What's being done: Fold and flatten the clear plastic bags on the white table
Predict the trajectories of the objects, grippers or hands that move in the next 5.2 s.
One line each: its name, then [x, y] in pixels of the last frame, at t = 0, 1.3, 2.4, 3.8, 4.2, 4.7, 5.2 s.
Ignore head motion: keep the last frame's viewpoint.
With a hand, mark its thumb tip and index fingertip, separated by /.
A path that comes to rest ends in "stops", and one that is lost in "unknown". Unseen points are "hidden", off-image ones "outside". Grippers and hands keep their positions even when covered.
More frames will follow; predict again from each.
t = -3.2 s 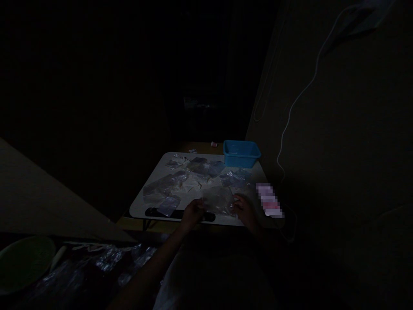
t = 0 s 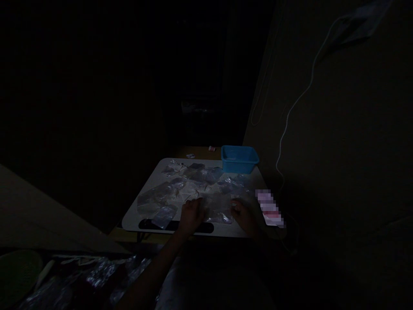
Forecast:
left hand: [204, 209]/[203, 199] [207, 217]/[209, 205] [208, 213]/[210, 202] [214, 216]/[212, 203] stops
right hand: [232, 209]/[229, 202] [233, 208]/[228, 201] [230, 200]/[227, 194] [225, 220]/[224, 206] [216, 224]/[216, 209] [216, 217]/[216, 204] [224, 213]/[226, 201]

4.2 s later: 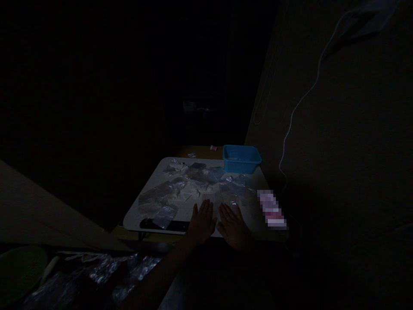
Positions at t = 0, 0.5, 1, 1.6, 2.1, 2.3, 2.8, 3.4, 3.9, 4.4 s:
right hand: [217, 225]/[216, 210] [217, 218]/[217, 205] [225, 213]/[227, 202] unknown

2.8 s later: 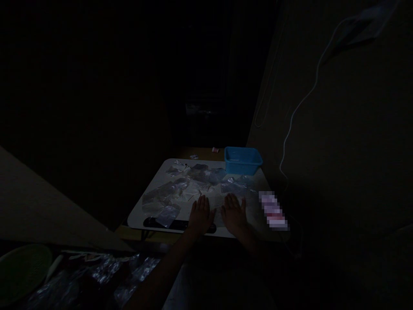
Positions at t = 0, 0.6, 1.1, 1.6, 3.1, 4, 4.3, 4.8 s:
clear plastic bag: [219, 209] [219, 209] [219, 210] [220, 209] [220, 218] [220, 213] [221, 210] [227, 207]
left hand: [213, 211]/[208, 199] [214, 212]/[207, 199] [214, 212]/[208, 199] [208, 208]/[206, 199] [207, 236]/[210, 215] [204, 227]/[210, 219] [201, 222]/[208, 212] [218, 201]/[215, 210]
right hand: [222, 207]/[224, 197] [228, 210]/[228, 198] [229, 215]/[229, 202] [234, 214]/[231, 203] [235, 217]/[229, 211] [233, 226]/[227, 227] [234, 221]/[229, 222] [252, 187]/[234, 195]

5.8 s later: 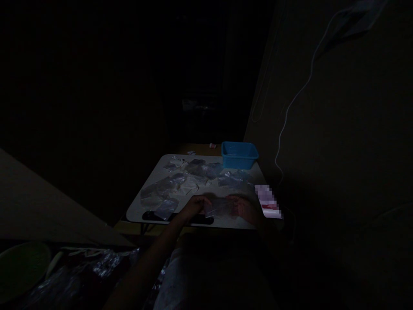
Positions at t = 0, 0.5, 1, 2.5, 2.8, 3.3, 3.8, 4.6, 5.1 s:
left hand: [208, 204]/[211, 205] [205, 194]/[210, 192] [216, 209]/[218, 196] stops
right hand: [234, 200]/[228, 200] [232, 198]/[231, 192] [220, 206]/[215, 196] [217, 211]/[216, 199] [227, 207]/[228, 197] [215, 212]/[215, 198] [230, 205]/[232, 196] [226, 208]/[228, 197] [218, 213]/[216, 201]

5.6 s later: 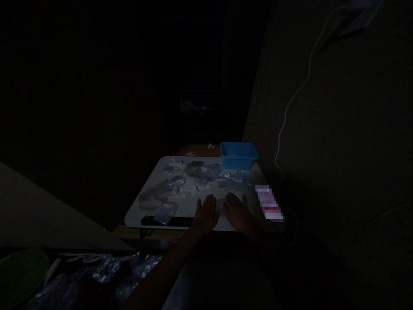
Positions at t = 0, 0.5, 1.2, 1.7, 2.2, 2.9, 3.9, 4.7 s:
left hand: [218, 211]/[216, 198] [218, 212]/[216, 198] [217, 212]/[216, 199] [218, 211]/[216, 198] [217, 212]/[218, 197] [219, 207]/[215, 210] [216, 205]/[216, 206] [208, 202]/[212, 203]
right hand: [222, 207]/[223, 198] [221, 211]/[221, 199] [219, 212]/[218, 200] [232, 205]/[234, 197] [224, 205]/[219, 197] [218, 202]/[219, 202] [223, 203]/[225, 208] [224, 203]/[223, 197]

